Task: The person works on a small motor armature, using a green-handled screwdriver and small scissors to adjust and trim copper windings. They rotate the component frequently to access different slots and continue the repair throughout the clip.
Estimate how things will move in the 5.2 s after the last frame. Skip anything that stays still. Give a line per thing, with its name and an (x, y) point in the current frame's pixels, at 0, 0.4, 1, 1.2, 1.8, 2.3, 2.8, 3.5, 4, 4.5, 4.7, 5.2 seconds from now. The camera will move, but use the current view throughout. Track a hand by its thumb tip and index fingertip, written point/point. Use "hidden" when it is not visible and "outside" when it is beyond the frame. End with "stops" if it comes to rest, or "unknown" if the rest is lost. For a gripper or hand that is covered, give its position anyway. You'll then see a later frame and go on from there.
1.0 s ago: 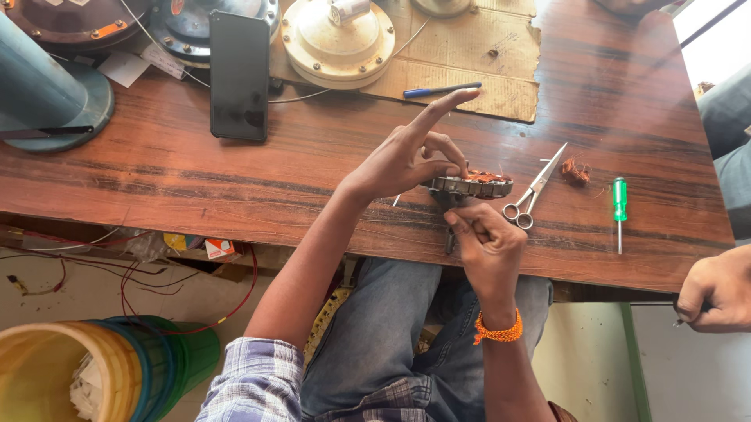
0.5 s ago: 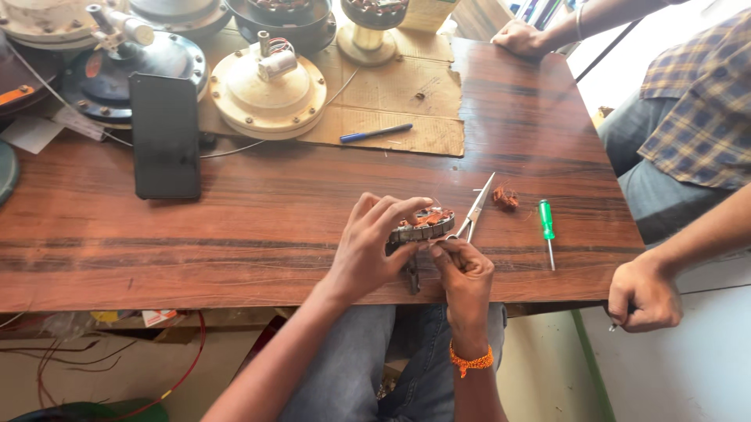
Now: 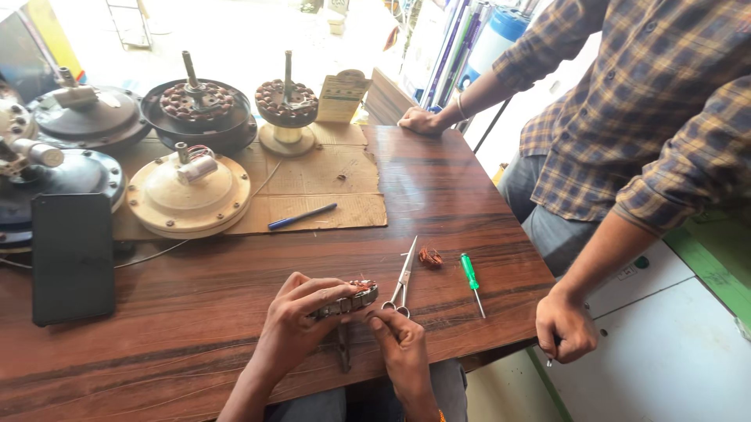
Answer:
left hand: (346, 319)/(352, 285) (339, 322)/(343, 291) (337, 318)/(340, 290) (336, 318)/(340, 290) (342, 315)/(343, 290) (338, 317)/(338, 290) (336, 310)/(335, 284) (337, 307)/(333, 283) (338, 307)/(332, 284) (341, 310)/(337, 284) (347, 311)/(343, 283) (350, 320)/(347, 270)
right hand: (372, 319)/(366, 321) (383, 318)/(375, 324) (384, 313)/(372, 324) (381, 315)/(371, 326) (383, 316)/(375, 324) (379, 316)/(372, 322) (373, 311)/(365, 319) (370, 314)/(362, 320) (362, 318)/(357, 326) (368, 318)/(362, 326) (374, 320)/(368, 328) (384, 319)/(379, 328)

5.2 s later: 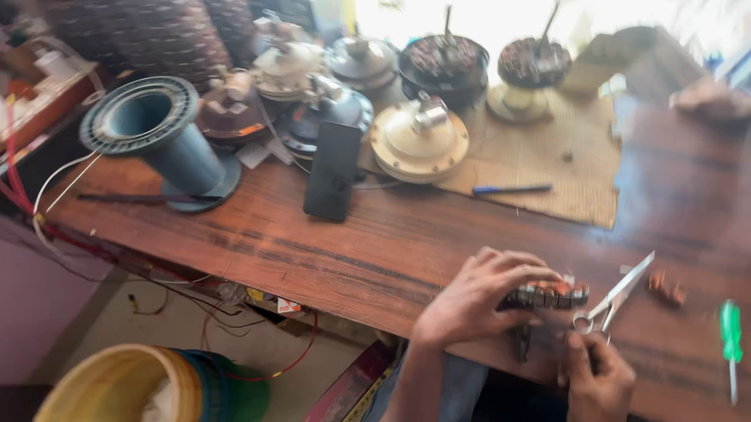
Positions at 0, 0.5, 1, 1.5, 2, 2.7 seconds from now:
left hand: (542, 320)/(559, 268) (503, 307)/(502, 275) (468, 299)/(470, 288) (452, 311)/(459, 300) (410, 275)/(422, 265) (426, 275)/(434, 267)
right hand: (571, 334)/(561, 339) (575, 351)/(563, 357) (568, 346)/(555, 347) (568, 337)/(555, 338) stops

